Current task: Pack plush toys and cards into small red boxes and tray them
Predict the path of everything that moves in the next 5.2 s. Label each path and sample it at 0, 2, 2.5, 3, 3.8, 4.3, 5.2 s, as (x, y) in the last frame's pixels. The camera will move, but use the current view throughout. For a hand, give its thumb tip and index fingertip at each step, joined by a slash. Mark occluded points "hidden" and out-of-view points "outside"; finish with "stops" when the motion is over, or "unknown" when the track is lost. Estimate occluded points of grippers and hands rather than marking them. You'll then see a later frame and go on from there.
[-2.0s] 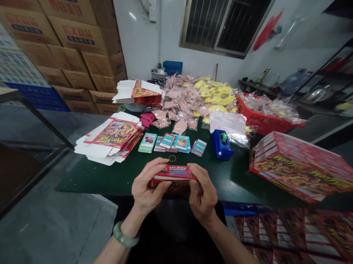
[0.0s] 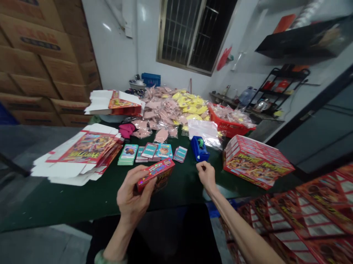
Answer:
small red printed box: (156, 176) hidden (270, 204) (334, 214) (325, 147) (292, 151) (285, 154)
right hand: (195, 162)/(194, 165) (179, 189)/(183, 173) (274, 215)/(275, 200) outside (348, 151)/outside (306, 157)/(305, 147) (299, 159)/(303, 148)

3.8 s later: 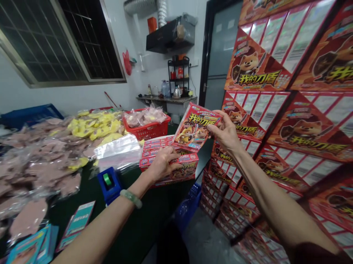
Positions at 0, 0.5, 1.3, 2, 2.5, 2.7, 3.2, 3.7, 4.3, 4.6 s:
small red printed box: (197, 128) (185, 143) (183, 148) hidden hidden hidden hidden hidden hidden hidden
left hand: (182, 165)/(182, 159) (181, 161)/(180, 145) (181, 155)/(177, 146) (180, 168)/(181, 148) unknown
right hand: (208, 126)/(213, 113) (194, 143)/(192, 132) (191, 149)/(190, 135) (180, 163)/(182, 152) unknown

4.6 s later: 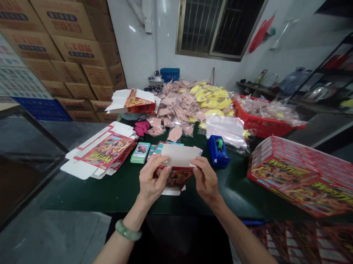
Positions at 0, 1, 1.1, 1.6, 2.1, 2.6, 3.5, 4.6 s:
small red printed box: (178, 172) (172, 182) (173, 183) (170, 181) (170, 174) (167, 177) stops
left hand: (167, 165)/(168, 157) (158, 168)/(160, 165) (163, 170)/(163, 165) (164, 177)/(166, 168) (167, 174)/(165, 166) (169, 174)/(166, 167) (167, 172)/(164, 164) (163, 179)/(173, 167)
right hand: (195, 169)/(190, 164) (189, 170)/(187, 167) (188, 169)/(186, 165) (187, 178)/(184, 169) (221, 157)/(226, 149) (225, 148)/(226, 149) (214, 163)/(214, 166) (168, 179)/(171, 191)

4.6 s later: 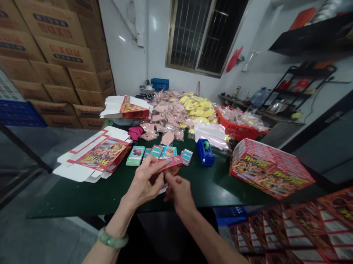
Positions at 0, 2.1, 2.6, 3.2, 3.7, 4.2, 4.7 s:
small red printed box: (167, 168) hidden hidden (144, 185) (148, 188) (180, 189) (182, 182)
bagged pink and yellow plush toy: hidden (246, 118) (206, 112) (192, 177) (202, 180) (210, 150) (200, 163)
right hand: (167, 174)/(169, 186) (245, 121)/(247, 119) (207, 114)/(207, 116) (189, 176)/(191, 173) (200, 184)/(196, 176) (203, 153)/(212, 148) (199, 165)/(203, 159)

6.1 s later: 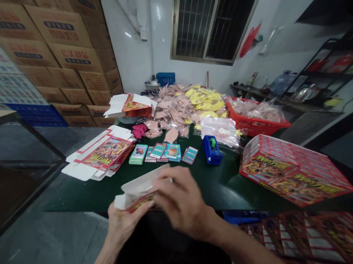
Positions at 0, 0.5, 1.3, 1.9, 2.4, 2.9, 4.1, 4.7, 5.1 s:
small red printed box: hidden (130, 188) (123, 192) (121, 193) (138, 189) (150, 197) (152, 183) (150, 185) (151, 187)
picture cards: hidden (188, 153) (181, 145) (175, 151) (180, 139) (151, 184) hidden hidden hidden
right hand: (161, 189)/(158, 181) (189, 157)/(191, 156) (181, 147)/(176, 143) (171, 154)/(174, 157) (182, 143)/(184, 140) (168, 176)/(147, 175) (166, 174)/(161, 166) (170, 174)/(166, 173) (168, 178)/(165, 174)

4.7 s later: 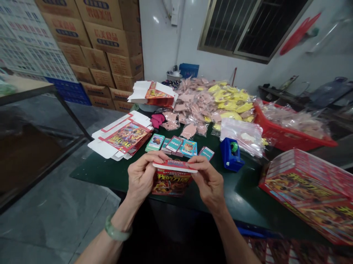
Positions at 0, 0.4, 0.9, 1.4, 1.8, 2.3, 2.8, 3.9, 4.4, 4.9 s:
small red printed box: (173, 178) (173, 180) (169, 183) (170, 184) (174, 181) (177, 181) (178, 180) (184, 181) (184, 177) (190, 182)
left hand: (158, 162)/(161, 165) (162, 168)/(163, 163) (159, 168)/(162, 169) (167, 184)/(166, 176) (168, 177)/(165, 167) (171, 181)/(166, 171) (171, 182)/(166, 172) (180, 186)/(176, 180) (185, 181)/(194, 172) (190, 188)/(200, 180)
right hand: (194, 172)/(190, 170) (192, 175)/(189, 171) (191, 181)/(185, 175) (185, 185)/(184, 179) (237, 158)/(237, 153) (241, 150)/(241, 151) (238, 161)/(238, 160) (191, 183)/(192, 195) (188, 176)/(186, 184) (226, 206)/(239, 183)

